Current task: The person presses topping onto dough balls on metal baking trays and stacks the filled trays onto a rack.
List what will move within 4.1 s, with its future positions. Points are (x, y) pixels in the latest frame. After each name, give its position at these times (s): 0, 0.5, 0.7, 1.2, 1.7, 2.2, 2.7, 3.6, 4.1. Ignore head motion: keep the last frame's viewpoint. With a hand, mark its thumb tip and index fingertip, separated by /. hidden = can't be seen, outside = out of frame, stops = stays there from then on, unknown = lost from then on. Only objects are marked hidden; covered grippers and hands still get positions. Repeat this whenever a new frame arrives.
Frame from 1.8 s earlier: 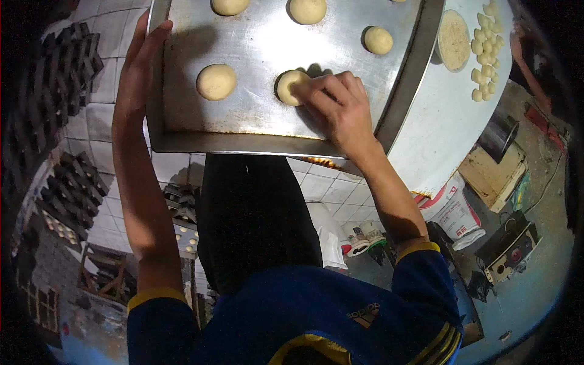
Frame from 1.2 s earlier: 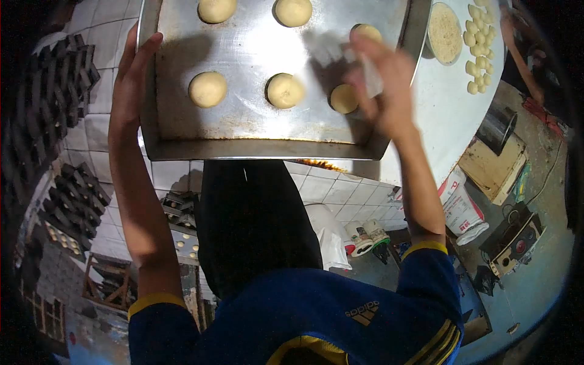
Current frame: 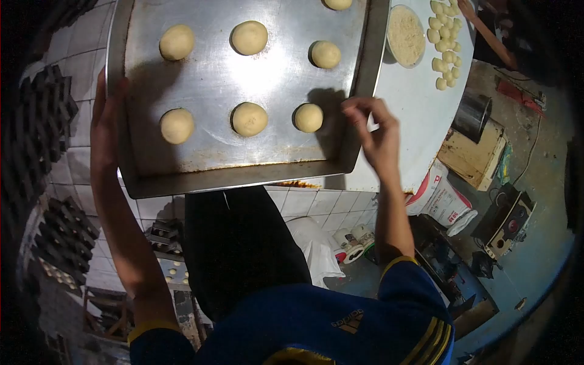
shiny metal baking tray with dough balls: (248, 44) (247, 45) (247, 43) (245, 48) (89, 104) hidden hidden hidden hidden
left hand: (121, 78)/(115, 64) (122, 79)/(119, 67) (121, 79)/(121, 68) (135, 160)/(120, 127) (93, 327)/(53, 278) unknown
right hand: (349, 113)/(349, 107) (320, 143)/(316, 119) (315, 161)/(317, 116) (375, 145)/(385, 119) (390, 246)/(398, 185) unknown

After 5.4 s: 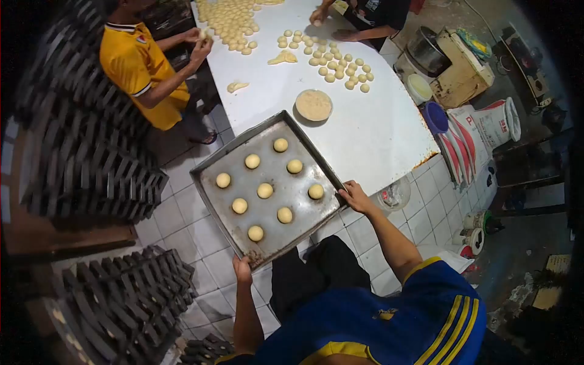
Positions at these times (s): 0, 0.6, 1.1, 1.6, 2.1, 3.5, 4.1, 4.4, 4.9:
dark-rimmed metal baking tray with dough balls: (266, 190) (269, 200) (273, 200) (274, 201) (275, 200) (279, 192) (279, 190) stops
left hand: (249, 258)/(246, 246) (229, 240)/(238, 234) (232, 241)/(239, 236) (235, 240)/(240, 237) (237, 241)/(238, 238) (239, 235)/(239, 237) stops
right hand: (340, 191)/(338, 186) (315, 101)/(316, 99) (312, 101)/(312, 100) (281, 135)/(280, 132) (293, 126)/(289, 117) (264, 150)/(256, 143) (301, 103)/(305, 99) (298, 112)/(297, 110) (271, 184)/(263, 182)

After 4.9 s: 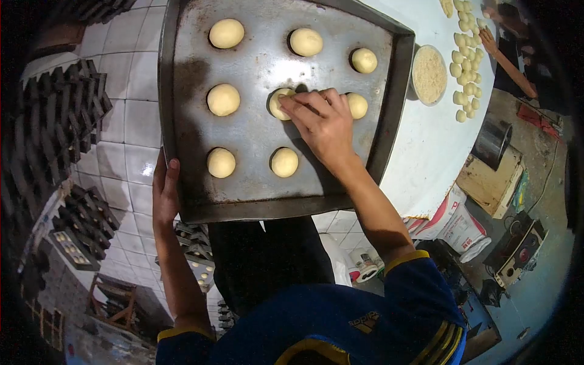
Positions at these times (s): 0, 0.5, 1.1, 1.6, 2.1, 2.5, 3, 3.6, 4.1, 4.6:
dark-rimmed metal baking tray with dough balls: (284, 104) (284, 104) (285, 104) (283, 104) (282, 103) (283, 104) (285, 103) (269, 120) (272, 115) (281, 111)
right hand: (291, 114)/(285, 101) (393, 83)/(395, 70) (432, 65)/(433, 63) (224, 28)/(230, 20) (245, 52)/(239, 25) (434, 68)/(438, 64) (442, 66)/(437, 61) (224, 112)/(222, 103) (228, 139)/(218, 100) (426, 73)/(429, 70)

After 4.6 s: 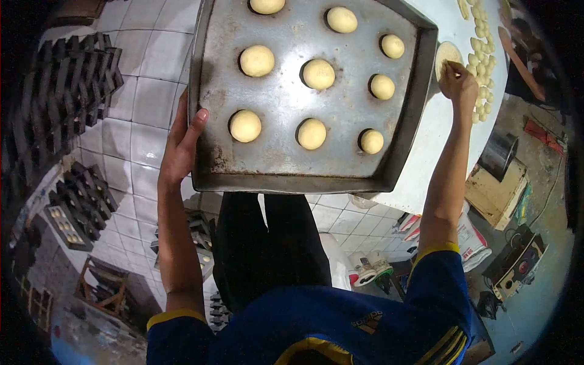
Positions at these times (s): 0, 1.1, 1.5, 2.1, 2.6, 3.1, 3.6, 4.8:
dark-rimmed metal baking tray with dough balls: (318, 75) (307, 83) (308, 82) (314, 79) stops
right hand: (448, 66)/(450, 64) (250, 139)/(242, 130) (252, 172)/(232, 138) (452, 68)/(456, 66) (461, 74)/(459, 69) (324, 147)/(321, 138) (323, 169)/(315, 139) (461, 70)/(460, 69)

